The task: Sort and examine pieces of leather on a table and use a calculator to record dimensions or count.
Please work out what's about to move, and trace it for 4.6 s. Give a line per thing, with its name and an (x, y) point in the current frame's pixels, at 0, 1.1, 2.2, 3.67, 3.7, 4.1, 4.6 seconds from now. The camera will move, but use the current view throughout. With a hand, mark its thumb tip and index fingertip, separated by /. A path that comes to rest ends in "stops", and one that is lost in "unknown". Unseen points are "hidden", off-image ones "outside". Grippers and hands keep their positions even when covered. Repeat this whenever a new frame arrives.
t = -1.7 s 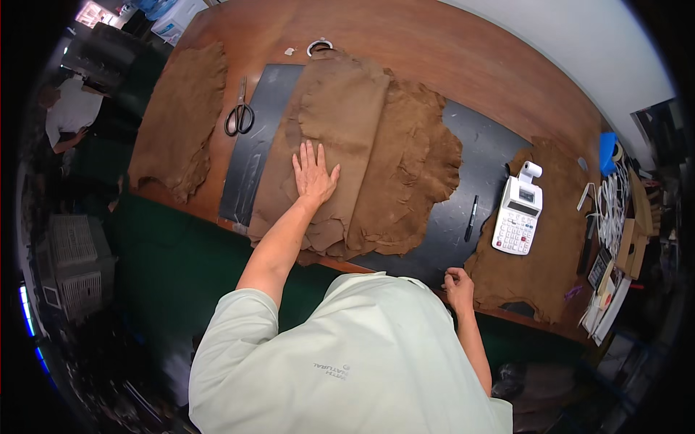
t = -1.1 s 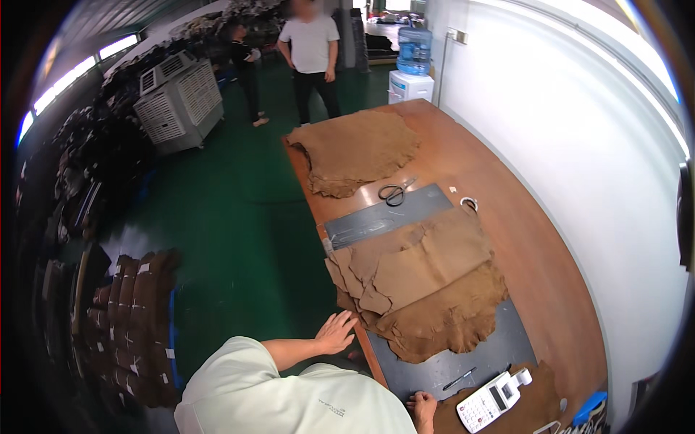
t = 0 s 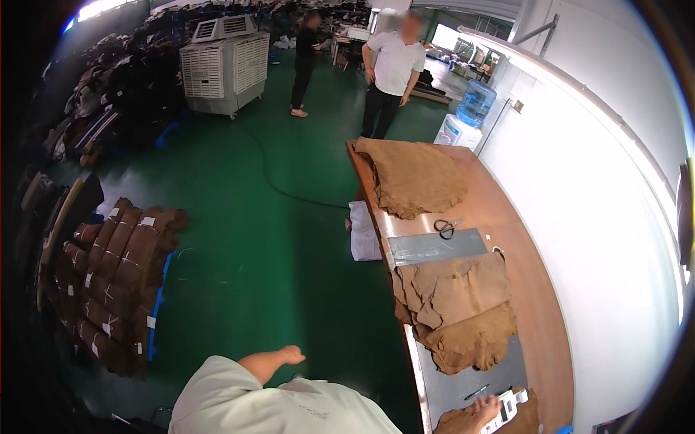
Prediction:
left hand: (305, 357)/(298, 357) (258, 371)/(258, 374) (269, 375)/(269, 376) (269, 375)/(269, 376) (269, 377)/(269, 377) (266, 370)/(266, 372) (271, 377)/(272, 379)
right hand: (493, 396)/(498, 394) (477, 201)/(519, 173) (484, 275)/(541, 250) (542, 398)/(572, 394) (542, 396)/(570, 390) (518, 379)/(550, 374) (330, 216)/(218, 203)

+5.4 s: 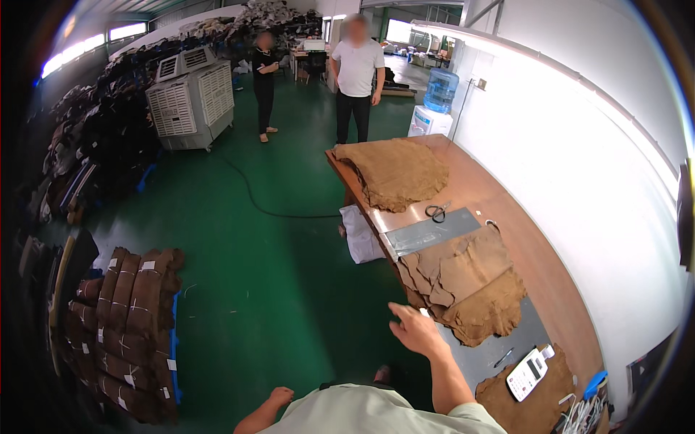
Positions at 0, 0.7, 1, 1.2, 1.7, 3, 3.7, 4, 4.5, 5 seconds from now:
left hand: (294, 392)/(294, 393) (305, 377)/(305, 379) (299, 395)/(299, 395) (292, 397)/(292, 398) (329, 365)/(329, 367) (404, 359)/(400, 359) (457, 349)/(451, 349) (459, 347)/(454, 346) (461, 347)/(458, 347) (476, 328)/(479, 318)
right hand: (392, 325)/(393, 306) (393, 352)/(395, 334) (384, 355)/(384, 337) (388, 357)/(389, 340) (460, 375)/(467, 365) (486, 403)/(491, 400) (498, 388)/(506, 384) (501, 386)/(508, 384) (500, 386)/(507, 383) (507, 396)/(513, 395)

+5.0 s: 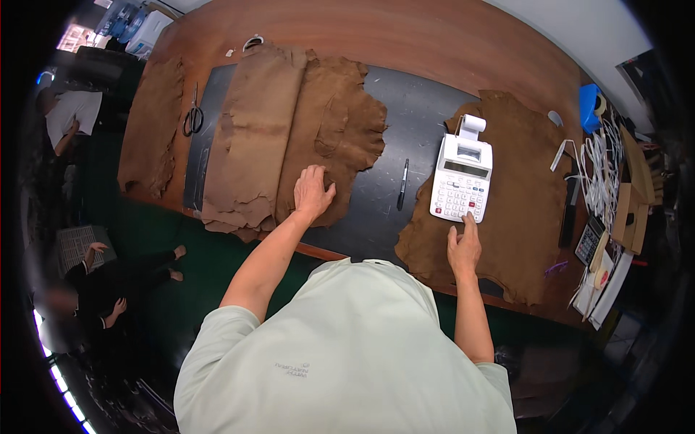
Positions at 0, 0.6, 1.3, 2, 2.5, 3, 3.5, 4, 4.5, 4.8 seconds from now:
wrinkled brown leather hide: (331, 136) (332, 132) (269, 135) (261, 134) (253, 129) (254, 128) (255, 129) (272, 123) (281, 122) (274, 122)
left hand: (331, 184)/(324, 169) (318, 181)/(313, 172) (248, 166)/(245, 168) (281, 162)/(274, 157) (261, 160)/(260, 149) (259, 156)/(260, 147) (256, 156)/(258, 151) (263, 157)/(262, 154) (281, 166)/(269, 150) (283, 168)/(272, 152)
right hand: (453, 229)/(464, 216) (425, 243)/(431, 229) (421, 244)/(425, 233) (423, 243)/(426, 233) (430, 240)/(433, 231) (436, 240)/(437, 230) (437, 237)/(445, 221) (437, 235)/(450, 216) (446, 221)/(457, 206) (448, 224)/(459, 210)

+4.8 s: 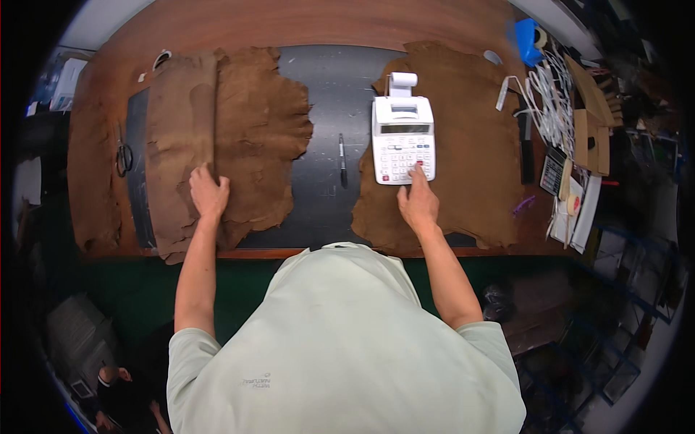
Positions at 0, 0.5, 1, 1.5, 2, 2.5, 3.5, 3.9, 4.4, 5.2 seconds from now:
purple-framed glasses: (523, 204) (523, 204) (523, 204) (523, 204) (523, 204) (523, 204) (527, 205) (531, 212) (441, 163) (319, 295)
wrinkled brown leather hide: (192, 141) (166, 147) (166, 147) hidden hidden hidden hidden hidden hidden hidden
brown leather hide: (258, 139) (263, 134) (229, 144) (206, 148) (200, 146) stops
left hand: (225, 176)/(210, 163) (266, 175)/(253, 165) (208, 156)/(206, 159) (196, 174)/(187, 172) (233, 139)/(218, 122) unknown
right hand: (405, 190)/(414, 173) (401, 199)/(407, 182) (388, 216)/(390, 200) stops

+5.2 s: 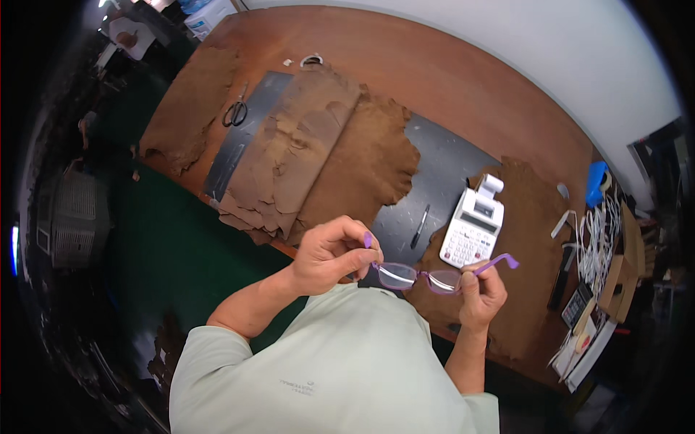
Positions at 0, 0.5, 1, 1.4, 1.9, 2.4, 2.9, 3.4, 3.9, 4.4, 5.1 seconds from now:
purple-framed glasses: (421, 277) (448, 431) hidden hidden hidden hidden hidden hidden hidden hidden hidden
left hand: (368, 256)/(370, 249) outside outside outside (291, 316)/(282, 297) (338, 183)/(336, 160) (345, 164)/(337, 137) (345, 164)/(336, 137) (345, 165)/(336, 137) (336, 160)/(331, 134) unknown
right hand: (463, 274)/(463, 274) outside/(525, 429) outside outside/(574, 422) (565, 398)/(573, 356) (429, 282)/(438, 277) (423, 279)/(432, 273) (424, 278)/(431, 273) (431, 281)/(438, 277) (442, 274)/(455, 266) (447, 270)/(458, 264)

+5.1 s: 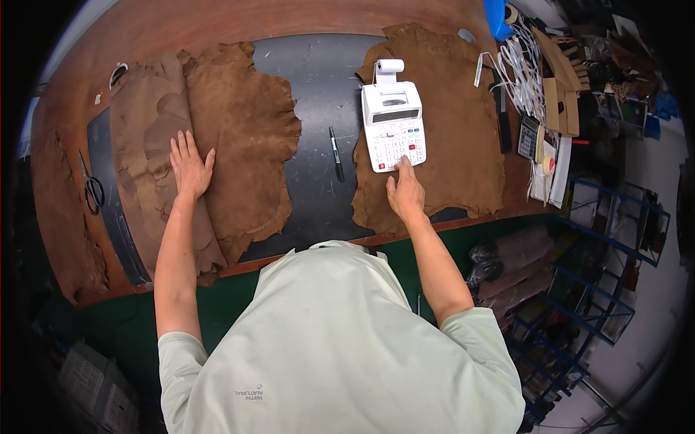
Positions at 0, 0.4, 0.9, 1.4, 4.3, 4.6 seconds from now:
brown leather hide: (245, 144) (245, 144) (238, 133) (219, 127) (165, 179) (165, 174)
right hand: (391, 180)/(397, 167) (393, 174)/(398, 162) (381, 196)/(384, 182) (369, 209)/(368, 202) (381, 188)/(382, 179) (395, 184)/(402, 169)

